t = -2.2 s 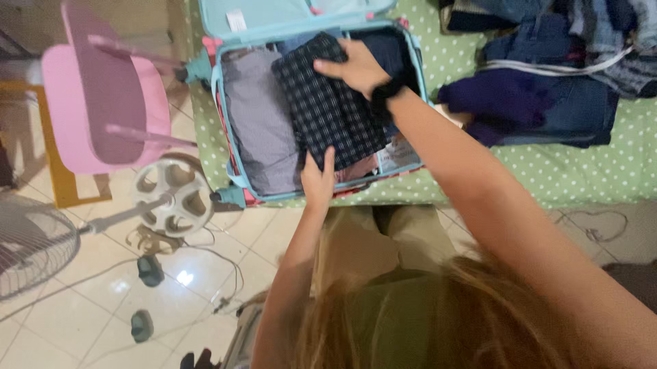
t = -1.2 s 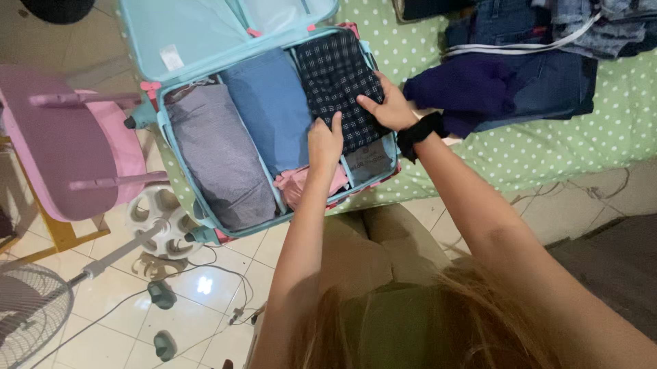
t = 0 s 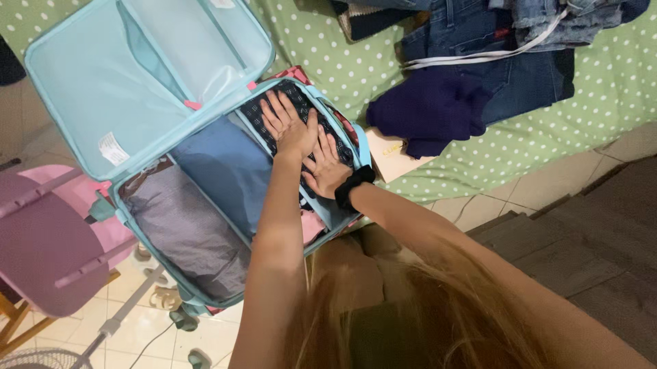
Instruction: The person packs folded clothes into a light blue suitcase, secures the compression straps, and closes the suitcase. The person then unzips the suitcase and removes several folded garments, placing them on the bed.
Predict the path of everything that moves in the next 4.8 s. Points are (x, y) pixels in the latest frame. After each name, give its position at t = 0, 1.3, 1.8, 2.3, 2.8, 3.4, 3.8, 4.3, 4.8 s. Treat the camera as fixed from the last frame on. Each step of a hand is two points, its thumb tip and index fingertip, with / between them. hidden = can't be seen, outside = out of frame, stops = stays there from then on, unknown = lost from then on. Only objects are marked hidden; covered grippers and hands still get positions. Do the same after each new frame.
black plaid folded garment: (287, 115) (299, 172) stops
dark purple garment: (429, 110) (470, 151) (316, 266) (220, 278) (244, 247) (270, 237) (269, 243) (283, 237) (311, 237)
left hand: (314, 112)/(278, 93) (366, 209)/(336, 170) (271, 327)/(230, 280) (189, 352)/(132, 342) (179, 282)/(158, 246) (239, 278)/(244, 269) (244, 287)/(240, 274) (270, 260)/(252, 242) (295, 264)/(306, 235)
right hand: (306, 176)/(296, 149) (501, 157)/(503, 135) (436, 250)/(387, 204) (290, 251)/(263, 223) (268, 210)/(252, 175) (334, 211)/(312, 214) (338, 229)/(313, 223) (293, 242)/(298, 197) (353, 238)/(321, 211)

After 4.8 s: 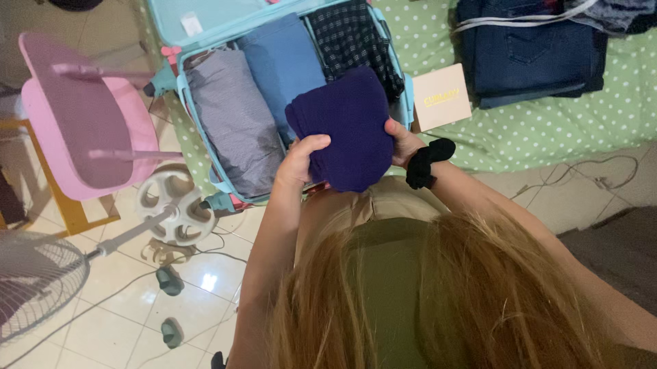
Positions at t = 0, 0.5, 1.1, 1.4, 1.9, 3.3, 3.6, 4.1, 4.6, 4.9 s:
dark purple garment: (344, 128) (370, 122) (401, 109) (377, 117) (373, 117) (366, 140) (366, 134) stops
left hand: (327, 138)/(340, 125) (359, 126)/(351, 128) (386, 135)/(372, 95) (369, 139)/(358, 100) (370, 143)/(360, 115) (356, 143)/(354, 139) (361, 138)/(346, 87) (357, 143)/(346, 68) (355, 138)/(346, 67) (296, 119)/(285, 92)
right hand: (388, 122)/(356, 114) (406, 111)/(376, 103) (411, 131)/(435, 81) (389, 136)/(382, 82) (394, 134)/(378, 113) (368, 127)/(365, 117) (369, 134)/(359, 82) (359, 115)/(347, 74) (371, 137)/(354, 69) (386, 97)/(399, 81)

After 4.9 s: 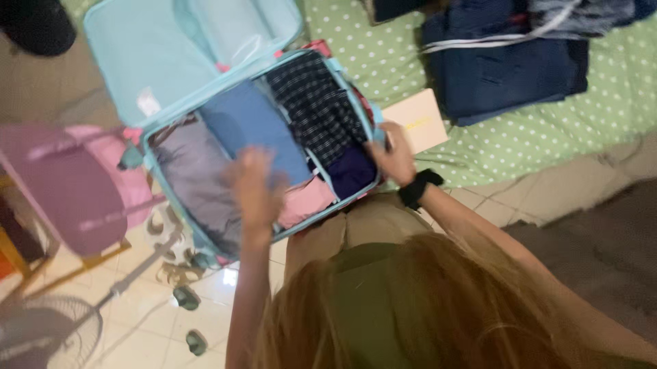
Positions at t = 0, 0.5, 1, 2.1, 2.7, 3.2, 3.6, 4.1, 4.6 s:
left hand: (281, 179)/(267, 156) (190, 220)/(208, 224) (203, 199)/(210, 197) (241, 172)/(235, 156) (269, 161)/(257, 147) (272, 160)/(263, 150) (268, 158)/(258, 154) (277, 159)/(269, 155) (266, 163)/(254, 152)
right hand: (370, 143)/(382, 125) (403, 99)/(392, 110) (417, 74)/(417, 76) (320, 150)/(306, 135) (296, 159)/(290, 156) (295, 159)/(289, 156) (292, 159)/(287, 156) (291, 147)/(281, 138) (307, 140)/(300, 124)

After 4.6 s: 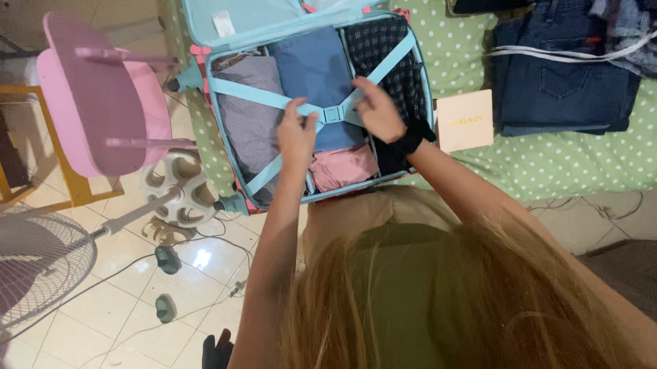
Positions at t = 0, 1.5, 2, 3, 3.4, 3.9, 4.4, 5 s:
pink checkered suitcase with light blue lining: (318, 111) (329, 131) (330, 115) (327, 108) (324, 126) (328, 110) stops
left hand: (315, 117)/(305, 104) (194, 28)/(193, 34) (158, 21)/(184, 9) (198, 120)/(200, 115) (212, 53)/(224, 41) (211, 56)/(216, 49) (217, 59)/(222, 56) (208, 72)/(220, 67)
right hand: (361, 102)/(355, 85) outside outside (426, 86)/(435, 75) (379, 164)/(385, 133) (343, 202)/(326, 161) (348, 202)/(329, 161) (350, 205)/(331, 162)

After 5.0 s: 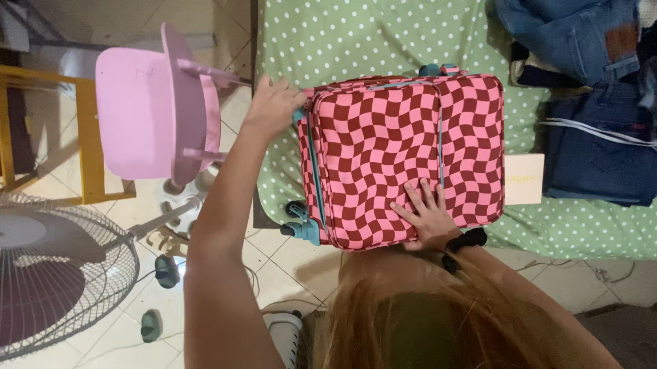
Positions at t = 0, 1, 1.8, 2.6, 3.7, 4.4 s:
pink checkered suitcase with light blue lining: (403, 160) (397, 161) (398, 168) (399, 167) (389, 161) (389, 161)
left hand: (289, 105)/(301, 101) (305, 236)/(307, 227) (331, 218)/(329, 213) (354, 220)/(349, 215) (349, 227)/(341, 217) (331, 209)/(340, 222)
right hand: (401, 247)/(390, 204) (393, 227)/(383, 195) (391, 200)/(383, 190) (393, 207)/(387, 200) (352, 238)/(350, 233) (351, 227)/(350, 223)

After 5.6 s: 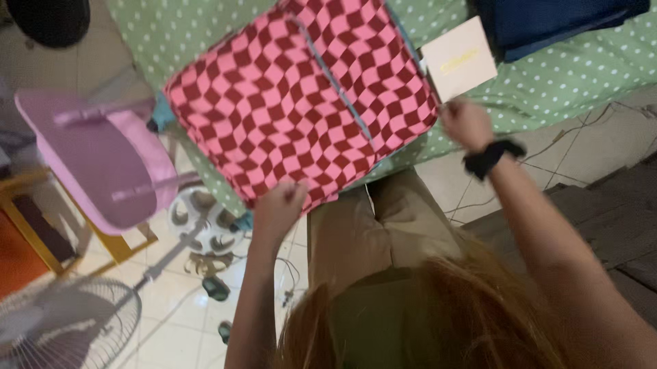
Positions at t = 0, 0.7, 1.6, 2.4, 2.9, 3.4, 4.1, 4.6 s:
pink checkered suitcase with light blue lining: (303, 103) (302, 118) (296, 108) (293, 115) (293, 110) (290, 108) (298, 103) (293, 104)
left hand: (302, 184)/(296, 197) (263, 72)/(243, 52) (266, 82)/(246, 64) (264, 81)/(244, 65) (264, 79)/(246, 60) (334, 26)/(314, 11) (316, 52)/(314, 49) (416, 92)/(407, 89)
right hand: (440, 107)/(449, 113) (350, 8)/(329, 16) (324, 15)/(318, 18) (324, 15)/(314, 23) outside/(326, 1) (332, 3)/(327, 4) (344, 3)/(333, 4) outside

